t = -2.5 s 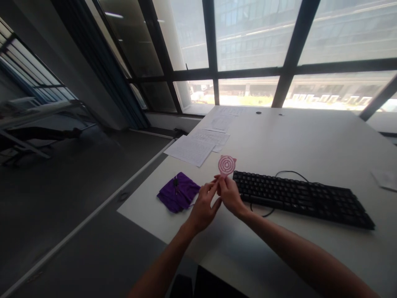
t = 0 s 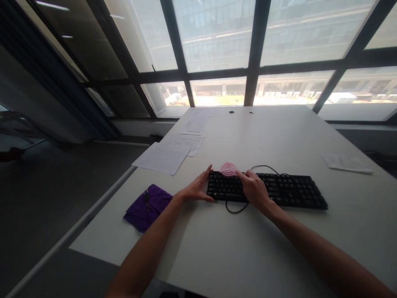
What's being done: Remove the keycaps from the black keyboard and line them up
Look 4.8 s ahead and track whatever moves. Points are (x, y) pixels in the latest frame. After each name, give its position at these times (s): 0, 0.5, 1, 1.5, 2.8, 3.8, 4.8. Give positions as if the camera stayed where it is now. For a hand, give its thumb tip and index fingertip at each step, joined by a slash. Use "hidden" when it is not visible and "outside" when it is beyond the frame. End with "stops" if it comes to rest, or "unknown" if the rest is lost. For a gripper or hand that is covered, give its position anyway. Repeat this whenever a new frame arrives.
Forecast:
pink hairbrush: (233, 171) (224, 176) (221, 173) (238, 184) (269, 190) (284, 190) (325, 187)
right hand: (244, 180)/(234, 170) (236, 183)/(226, 175) (233, 179)/(225, 171) (248, 190)/(239, 180) (267, 201)/(260, 188) (279, 201)/(270, 186) (308, 198)/(299, 182)

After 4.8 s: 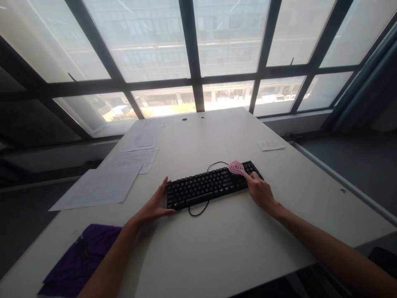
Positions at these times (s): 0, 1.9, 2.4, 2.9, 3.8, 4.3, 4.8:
pink hairbrush: (239, 170) (272, 146) (270, 148) stops
black keyboard: (215, 185) (215, 185) (215, 185) (215, 185) (215, 185) (224, 183) (229, 183)
black wire keycap puller: (82, 246) (82, 246) (82, 246) (79, 246) (179, 186) (186, 169) (181, 174)
left hand: (174, 210)/(166, 178) (173, 209)/(165, 179) (171, 214)/(162, 180) (88, 245)/(80, 247) (167, 197)/(175, 190) (185, 219)/(170, 182) (192, 218)/(175, 182)
right hand: (250, 180)/(243, 170) (276, 151)/(278, 151) (255, 152)/(254, 148) (181, 200)/(175, 202) (181, 187)/(181, 190) (184, 168)/(188, 171) (181, 174)/(182, 178)

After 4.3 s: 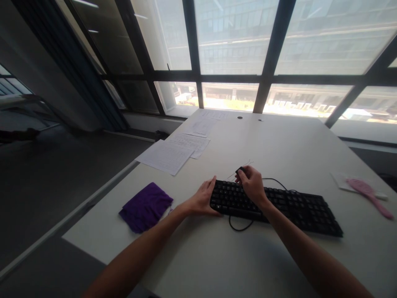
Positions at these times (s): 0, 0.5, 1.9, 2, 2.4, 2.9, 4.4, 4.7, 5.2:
black keyboard: (275, 205) (283, 210) stops
black wire keycap puller: (239, 171) (231, 174) (231, 175) (232, 174) stops
black keycap: hidden hidden hidden hidden (228, 178) (224, 170) (219, 153) stops
left hand: (221, 219)/(217, 176) (228, 222)/(222, 178) (226, 183)/(228, 184) (226, 183)/(228, 183) (226, 182)/(226, 178) (223, 172)/(221, 171) (218, 155)/(220, 153) (216, 154)/(219, 151) (217, 155)/(218, 146)
right hand: (238, 170)/(239, 173) (230, 174)/(230, 177) (227, 178)/(226, 183) (227, 177)/(226, 181) (230, 173)/(228, 177) stops

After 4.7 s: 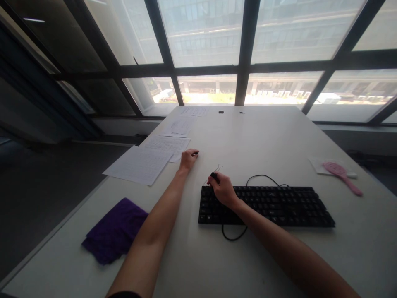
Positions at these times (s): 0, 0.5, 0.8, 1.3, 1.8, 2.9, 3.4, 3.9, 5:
black wire keycap puller: (213, 175) (213, 175) (214, 175) (214, 176) (219, 174) (222, 176) (221, 177) (223, 174) (224, 174)
black keycap: hidden hidden hidden hidden hidden hidden (212, 184) (216, 184) (203, 154)
left hand: (198, 155)/(201, 151) (198, 156)/(198, 146) (198, 155)/(196, 146) (198, 155)/(197, 146) (195, 165)/(197, 159) (216, 189)/(218, 188) (211, 186)/(213, 182) (212, 188)/(218, 184) (201, 156)/(199, 145)
right hand: (210, 177)/(209, 183) (209, 177)/(209, 183) (209, 178)/(209, 183) (209, 178)/(209, 183) (216, 177)/(217, 182) (218, 180)/(218, 186) (218, 179)/(216, 184) (219, 177)/(219, 183) (220, 176)/(218, 182)

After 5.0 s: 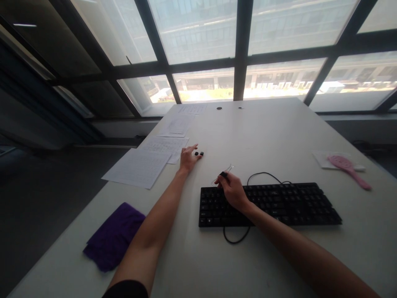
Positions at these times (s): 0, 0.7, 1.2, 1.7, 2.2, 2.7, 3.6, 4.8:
black keycap: hidden hidden hidden hidden (217, 188) (221, 188) (206, 154) (206, 154)
left hand: (200, 156)/(198, 144) (197, 154)/(191, 143) (212, 190)/(219, 185) (220, 191)/(223, 188) (216, 188)/(219, 184) (220, 190)/(222, 186) (206, 155)/(206, 153) (204, 155)/(204, 149)

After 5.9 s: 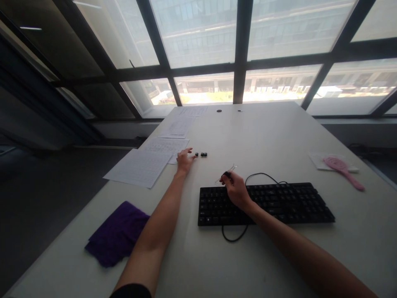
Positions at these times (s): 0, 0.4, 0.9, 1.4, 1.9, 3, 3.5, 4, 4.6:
black wire keycap puller: (227, 174) (228, 174) (222, 184) (231, 175) (231, 175) (230, 175) (237, 171) (229, 178) (236, 175)
black keycap: hidden hidden hidden (221, 185) (224, 187) (210, 154) stops
left hand: (194, 156)/(192, 149) (209, 176)/(215, 173) (220, 192)/(223, 190) (221, 187)/(223, 181) (223, 188)/(226, 186) (209, 156)/(210, 154) (210, 156)/(209, 149) (220, 187)/(228, 186) (228, 187)/(231, 184)
right hand: (223, 176)/(222, 181) (226, 178)/(226, 183) (222, 187)/(223, 192) (227, 178)/(225, 182) (228, 178)/(227, 184) (228, 177)/(226, 183) (233, 173)/(233, 179) (228, 180)/(229, 186) (233, 178)/(232, 183)

